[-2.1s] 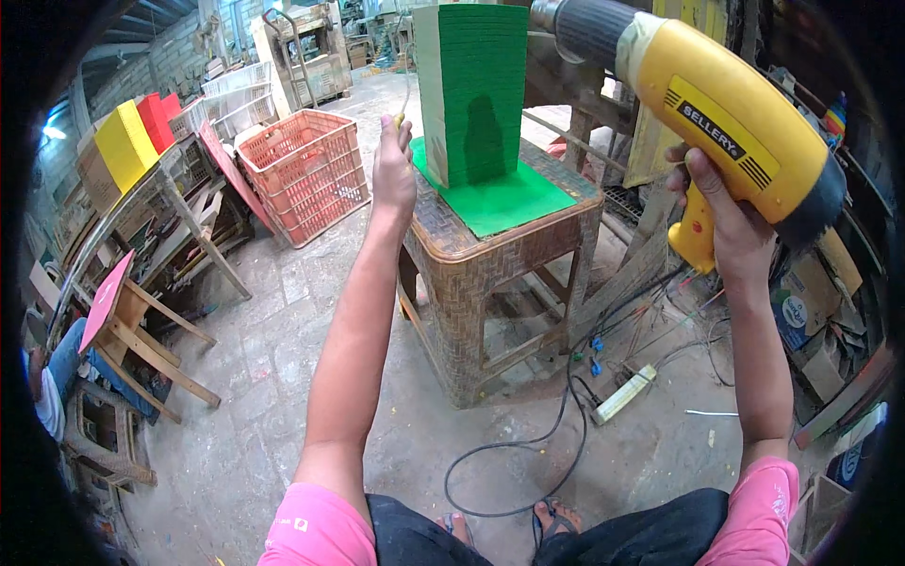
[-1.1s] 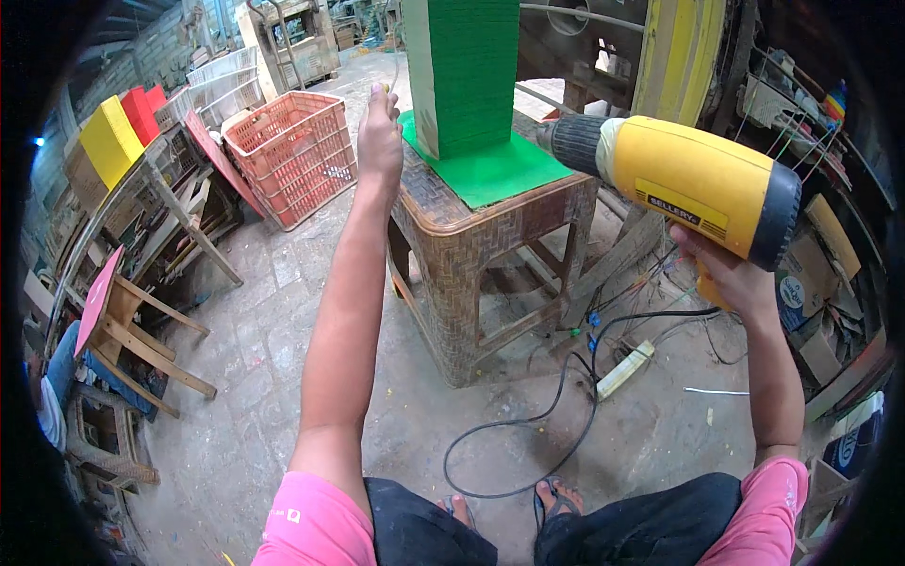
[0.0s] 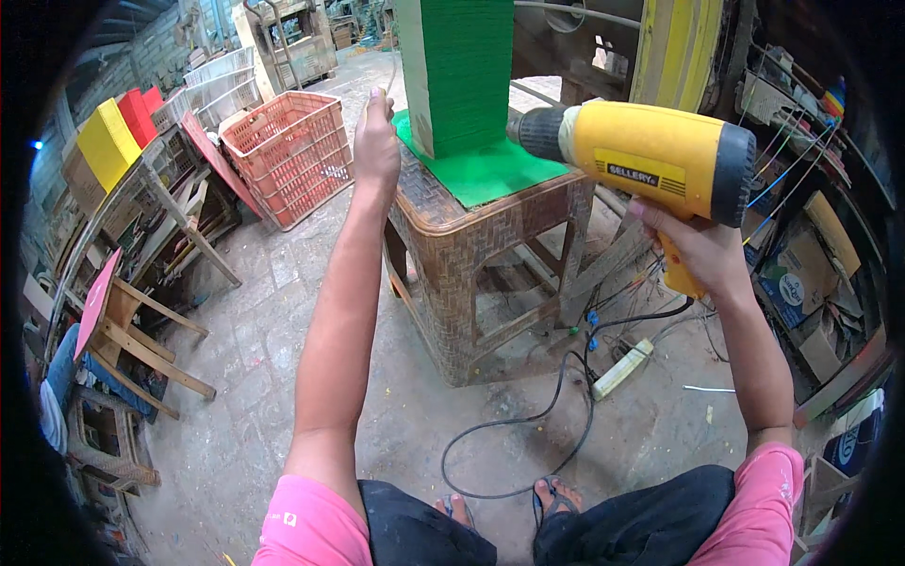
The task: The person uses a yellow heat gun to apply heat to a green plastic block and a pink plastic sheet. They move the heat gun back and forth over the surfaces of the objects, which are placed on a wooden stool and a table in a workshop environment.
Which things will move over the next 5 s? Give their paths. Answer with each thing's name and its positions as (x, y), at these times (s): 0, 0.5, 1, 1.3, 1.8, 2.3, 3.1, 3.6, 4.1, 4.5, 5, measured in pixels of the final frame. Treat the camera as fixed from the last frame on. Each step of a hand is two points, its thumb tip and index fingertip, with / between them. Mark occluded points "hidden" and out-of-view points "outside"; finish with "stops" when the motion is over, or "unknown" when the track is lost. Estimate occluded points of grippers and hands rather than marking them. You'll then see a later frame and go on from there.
yellow heat gun: (643, 156) (689, 61) (661, 101) (657, 137) (652, 162) (659, 171) (687, 154) (698, 200) (714, 209) (708, 175) (690, 188)
left hand: (370, 91)/(380, 90) (380, 88)/(412, 93) (380, 87)/(381, 93) (380, 89)/(380, 92) (378, 90)/(382, 95) (379, 92)/(383, 97) (379, 98)/(382, 101) (369, 97)/(374, 100) (369, 99)/(378, 103) (368, 101)/(388, 108) (376, 97)/(379, 99)
right hand: (637, 211)/(645, 194) (657, 105)/(662, 98) (645, 160)/(650, 144) (652, 200)/(656, 175) (655, 222)/(662, 198) (662, 231)/(670, 207) (683, 204)/(691, 190) (698, 263)/(704, 227) (714, 268)/(720, 242) (695, 239)/(702, 215) (682, 239)/(692, 218)

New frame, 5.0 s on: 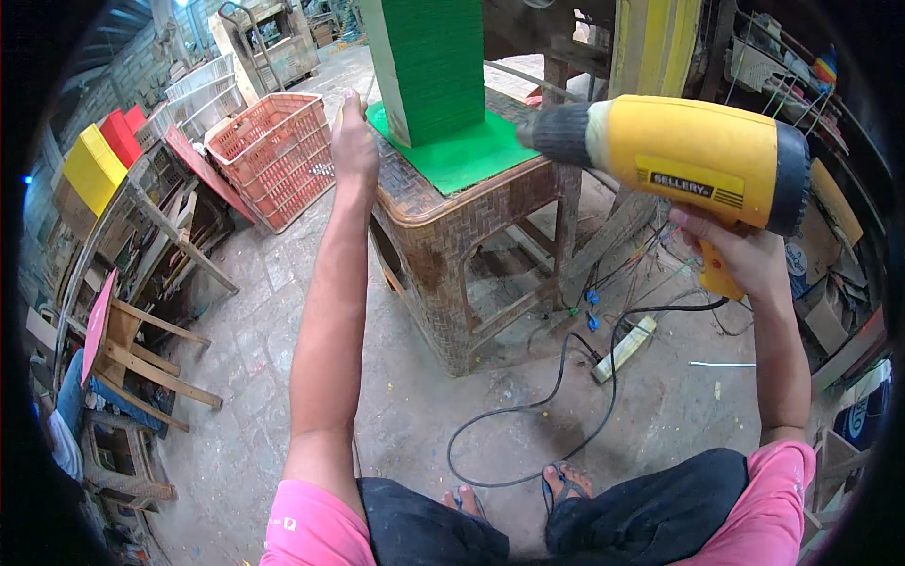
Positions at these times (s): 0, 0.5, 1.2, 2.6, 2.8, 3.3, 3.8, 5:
yellow heat gun: (682, 158) (665, 142) (703, 143) (703, 7) (649, 138) (667, 159) (653, 116) (663, 107)
small yellow pad: hidden hidden hidden (325, 107) (328, 107) (334, 107) (346, 107) (361, 113)
left hand: (350, 91)/(355, 93) (353, 90)/(360, 93) (344, 91)/(365, 94) (334, 101)/(319, 88) (342, 102)/(325, 92) (367, 94)/(312, 95) (368, 99)/(330, 95) (368, 108)/(357, 98)
right hand: (677, 213)/(686, 190) (659, 201)/(666, 179) (692, 201)/(697, 182) (686, 62)/(683, 53) (664, 189)/(664, 144) (674, 204)/(680, 169) (653, 185)/(659, 158) (660, 164)/(667, 154)

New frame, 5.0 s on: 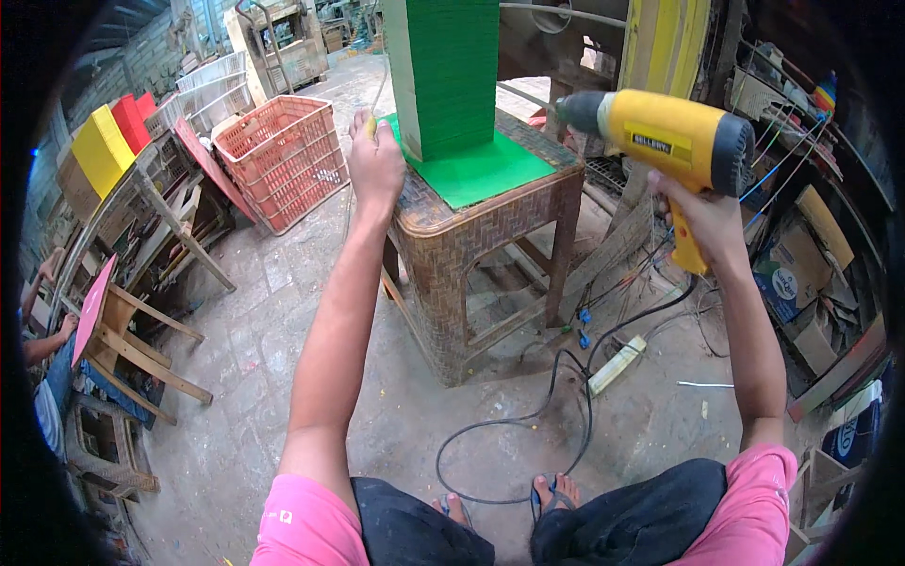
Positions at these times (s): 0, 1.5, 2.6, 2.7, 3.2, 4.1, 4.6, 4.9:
yellow heat gun: (656, 136) (652, 160) (771, 145) (773, 130) (733, 130) (256, 51) (191, 113) (169, 133)
small yellow pad: (371, 126) hidden (357, 124) (357, 122) (350, 121) hidden hidden hidden
left hand: (378, 121)/(367, 111) (353, 121)/(379, 142) (330, 115)/(357, 106) (334, 114)/(359, 107) (348, 115)/(363, 110) unknown
right hand: (650, 189)/(658, 181) (642, 222)/(648, 196) (747, 184)/(745, 162) (742, 164)/(738, 138) (720, 182)/(722, 157) unknown

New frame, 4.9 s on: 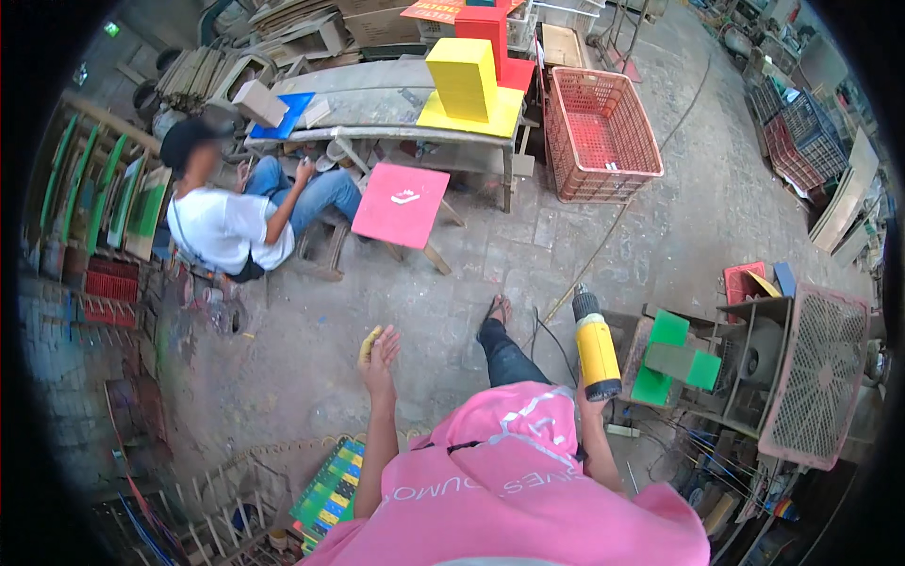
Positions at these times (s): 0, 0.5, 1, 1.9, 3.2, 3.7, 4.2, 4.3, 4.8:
yellow heat gun: (595, 348) (594, 257) (518, 165) (478, 210) (460, 226) (474, 228) (524, 241) (503, 263) (578, 334)
small yellow pad: (371, 342) (377, 195) (410, 99) (417, 87) (410, 130) (411, 111) (413, 114) (400, 122) (475, 269)
left hand: (378, 339)/(380, 327) (390, 190)/(393, 186) (417, 95)/(422, 90) (415, 81)/(425, 75) (414, 128)/(420, 118) (414, 110)/(418, 102) (424, 116)/(413, 102) (420, 123)/(402, 109) (478, 273)/(480, 269)
right hand: (586, 370)/(592, 360) (568, 269)/(582, 265) (480, 173)/(507, 172) (465, 204)/(494, 208) (457, 219)/(482, 225) (470, 218)/(491, 224) (497, 243)/(511, 243) (483, 266)/(498, 261) (550, 322)/(558, 326)

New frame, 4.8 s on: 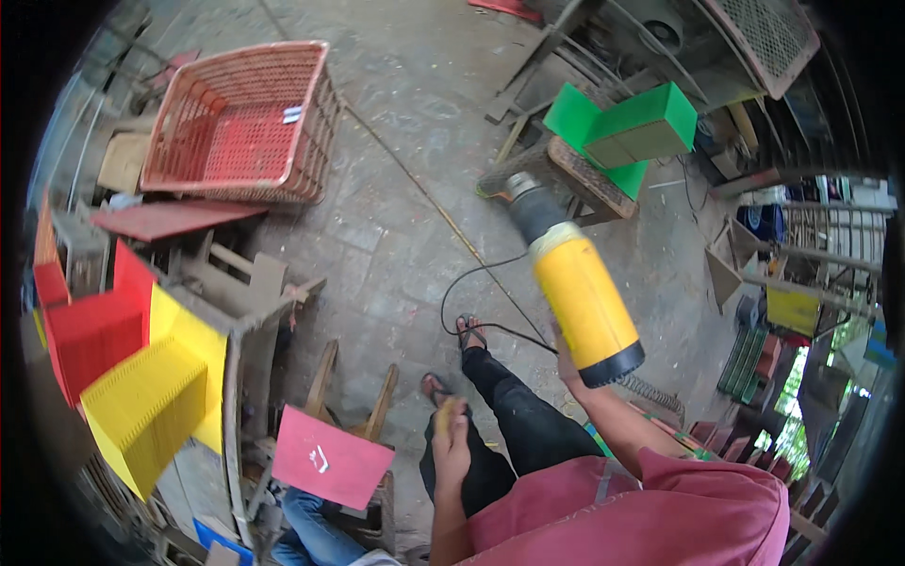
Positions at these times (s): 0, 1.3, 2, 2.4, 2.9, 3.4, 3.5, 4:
yellow heat gun: (577, 290) (602, 99) (621, 71) (629, 97) (680, 97) (726, 113) (744, 147) (761, 249)
small yellow pad: (445, 419) (335, 109) (351, 138) (354, 138) (355, 142) (328, 130) (324, 128) (401, 135)
left hand: (455, 421)/(442, 406) (344, 101)/(365, 111) (356, 130)/(370, 148) (360, 131)/(374, 148) (361, 132)/(373, 150) (337, 119)/(349, 135) (338, 118)/(349, 132) (409, 120)/(413, 130)
right hand: (550, 332)/(556, 318) (599, 121)/(602, 111) (605, 89)/(618, 76) (617, 104)/(651, 100) (675, 107)/(697, 104) (713, 123)/(723, 133) (731, 155)/(737, 166) (751, 266)/(745, 262)

